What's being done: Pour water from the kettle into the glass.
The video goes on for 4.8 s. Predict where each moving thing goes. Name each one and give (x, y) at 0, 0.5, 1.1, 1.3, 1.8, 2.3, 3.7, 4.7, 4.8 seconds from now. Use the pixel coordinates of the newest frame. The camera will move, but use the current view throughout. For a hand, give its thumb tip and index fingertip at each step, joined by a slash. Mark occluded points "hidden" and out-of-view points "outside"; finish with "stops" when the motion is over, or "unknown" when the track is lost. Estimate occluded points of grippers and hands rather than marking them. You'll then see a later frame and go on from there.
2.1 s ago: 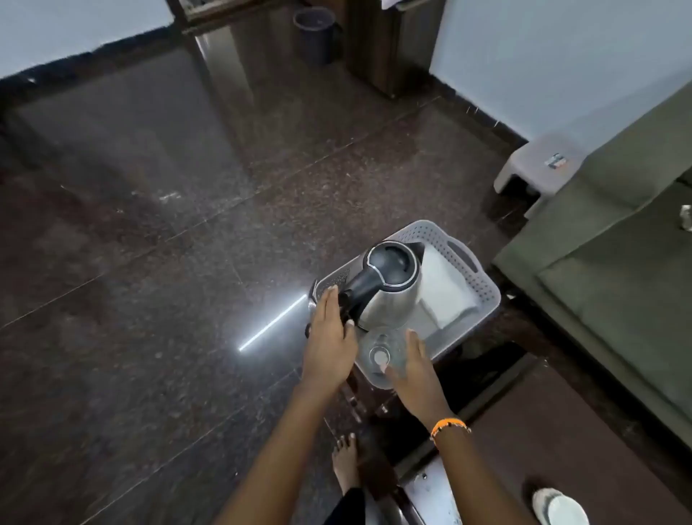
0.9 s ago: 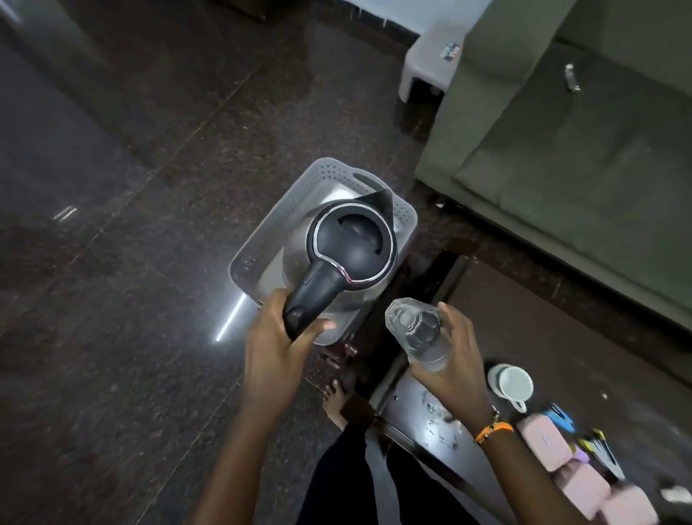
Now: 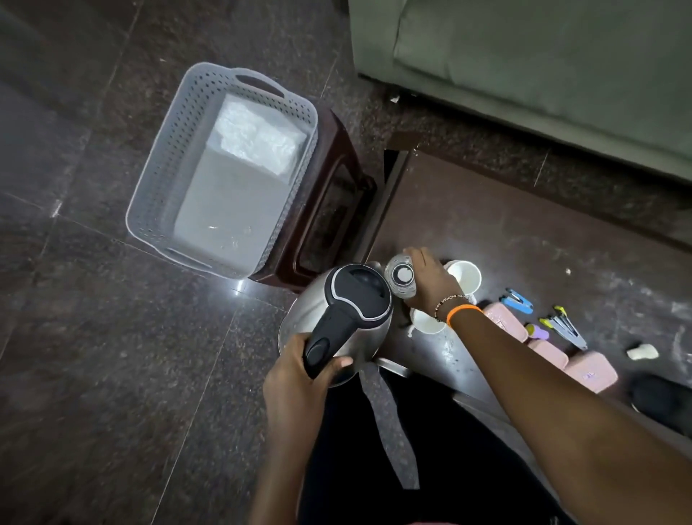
steel electric kettle with black lid: (341, 319) (359, 331) (372, 343) (374, 342) (376, 341) (380, 336) stops
left hand: (348, 356)/(322, 350) (370, 363)/(340, 354) (383, 360)/(351, 357) (385, 356)/(351, 354) (390, 350)/(352, 352) (395, 346)/(358, 346) (395, 341)/(358, 344) (397, 332)/(361, 338) (397, 331)/(361, 337)
right hand: (404, 295)/(405, 251) (424, 305)/(429, 260) (428, 308)/(428, 262) (423, 305)/(426, 258) stops

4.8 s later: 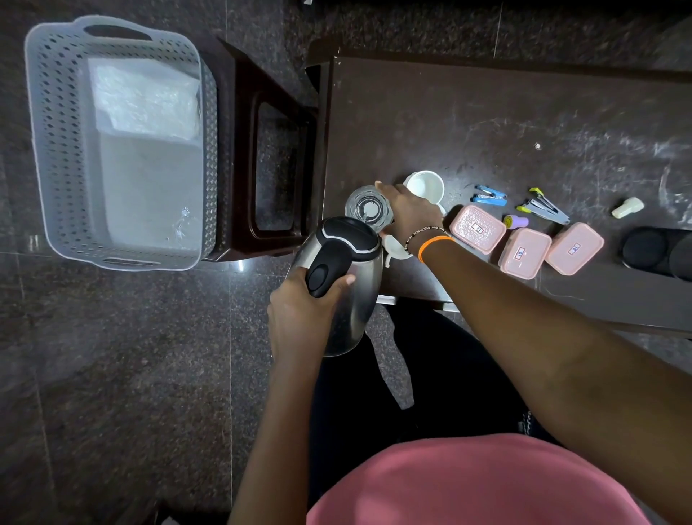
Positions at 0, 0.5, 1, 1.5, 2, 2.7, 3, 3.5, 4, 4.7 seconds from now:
left hand: (354, 272)/(323, 288) (353, 270)/(324, 282) (354, 267)/(324, 280) (354, 266)/(324, 275) (354, 265)/(323, 276) (354, 264)/(324, 273) stops

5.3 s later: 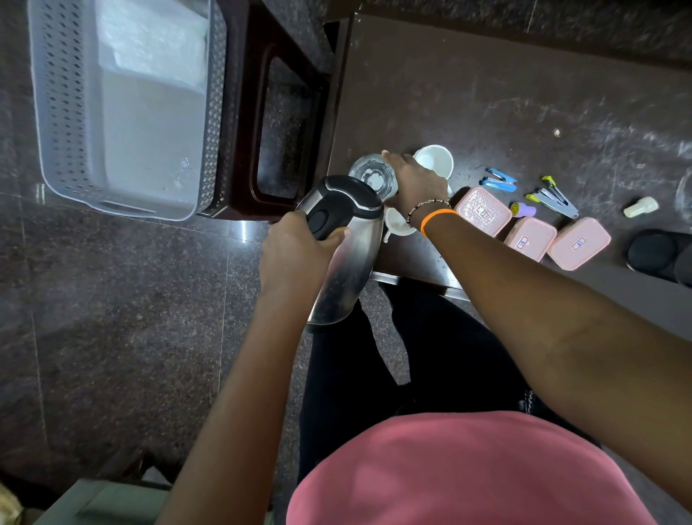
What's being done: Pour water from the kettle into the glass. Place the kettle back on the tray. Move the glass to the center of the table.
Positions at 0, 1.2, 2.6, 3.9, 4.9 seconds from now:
steel electric kettle with black lid: (339, 241) (249, 204) (115, 103) (104, 117) (104, 117)
clear drinking glass: (373, 178) (389, 179) (389, 179) (491, 130) (528, 144)
left hand: (349, 222)/(321, 229) (121, 269)/(120, 272) (19, 157)/outside (438, 204)/(452, 187) (474, 201)/(483, 185)
right hand: (387, 204)/(386, 153) (280, 176)/(280, 165) (196, 124)/(203, 116) (481, 160)/(507, 95) (520, 165)/(547, 112)

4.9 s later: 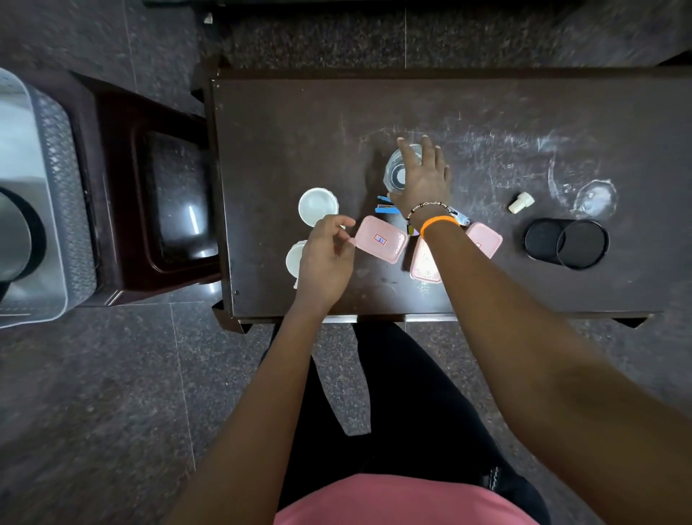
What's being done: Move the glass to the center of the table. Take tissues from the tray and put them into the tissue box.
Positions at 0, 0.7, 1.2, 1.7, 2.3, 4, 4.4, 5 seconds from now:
clear zip bag of tissues with blue seal: (11, 146) (11, 146) outside (13, 167) (330, 255) (464, 312) (486, 324) (441, 289)
bunch of white tissues: hidden hidden hidden hidden hidden (429, 304) (453, 298) (478, 292)
left hand: (347, 241)/(352, 224) (60, 270)/(46, 253) (4, 276)/outside outside/(13, 223) (332, 292)/(309, 263) (384, 256)/(392, 245) (401, 289)/(426, 291) (364, 286)/(373, 303)
right hand: (394, 192)/(402, 141) (69, 224)/(54, 213) (35, 194)/(47, 180) (77, 216)/(43, 200) (353, 263)/(348, 259) (463, 350)/(433, 319) unknown

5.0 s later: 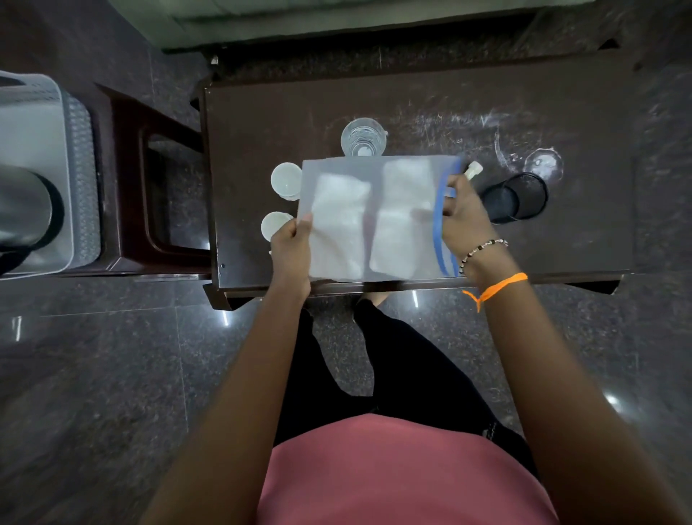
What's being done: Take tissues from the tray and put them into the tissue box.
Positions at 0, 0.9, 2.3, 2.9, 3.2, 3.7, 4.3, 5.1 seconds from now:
clear zip bag of tissues with blue seal: (378, 219) (403, 193) (437, 221) (387, 234) (383, 239) (432, 257) (470, 244) (471, 236)
bunch of white tissues: (409, 217) (422, 225) (520, 193) stops
left hand: (309, 215)/(317, 230) (392, 190)/(403, 197) (406, 222)/(412, 207) (324, 209)/(312, 211) (340, 243)/(351, 219) (406, 222)/(406, 218) (443, 241)/(446, 243) (440, 237)/(446, 238)
right hand: (425, 192)/(432, 181) (413, 198)/(424, 207) (518, 190)/(537, 184) (408, 237)/(424, 207) (410, 250)/(417, 219) (460, 278)/(462, 259) (465, 260)/(467, 284) (499, 215)/(544, 185)

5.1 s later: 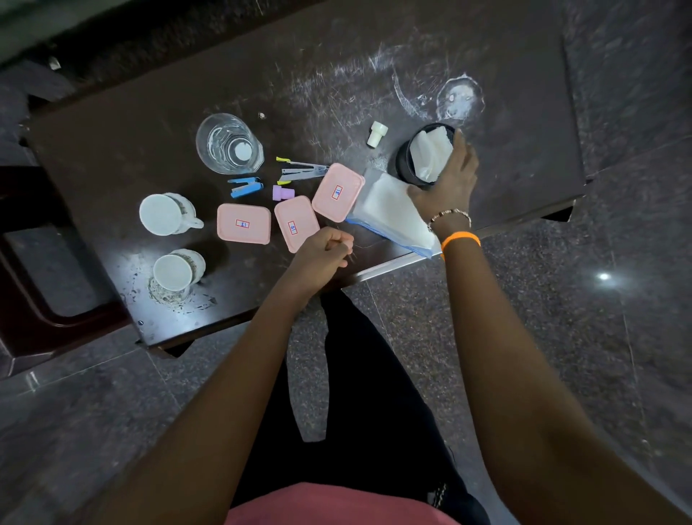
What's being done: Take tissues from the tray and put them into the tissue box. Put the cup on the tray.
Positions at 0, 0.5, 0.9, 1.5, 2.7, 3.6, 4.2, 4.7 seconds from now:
bunch of white tissues: (430, 153) (358, 118) (273, 121) (280, 121) stops
black mesh tissue holder: (425, 157) (354, 122) (278, 123) stops
white cup with handle: (166, 214) (166, 214) (166, 214) (166, 214) outside outside outside hidden
white cup with handle: (178, 271) (178, 271) (178, 271) (177, 270) outside outside outside hidden
left hand: (347, 240)/(355, 239) (268, 213)/(266, 187) (247, 209)/(229, 173) (192, 304)/(175, 302) outside outside (74, 324)/(85, 325) (249, 248)/(262, 251)
right hand: (413, 188)/(457, 135) (353, 156)/(373, 76) (278, 156)/(272, 81) (208, 237)/(205, 231) outside outside (131, 286)/(131, 293) (321, 245)/(323, 243)

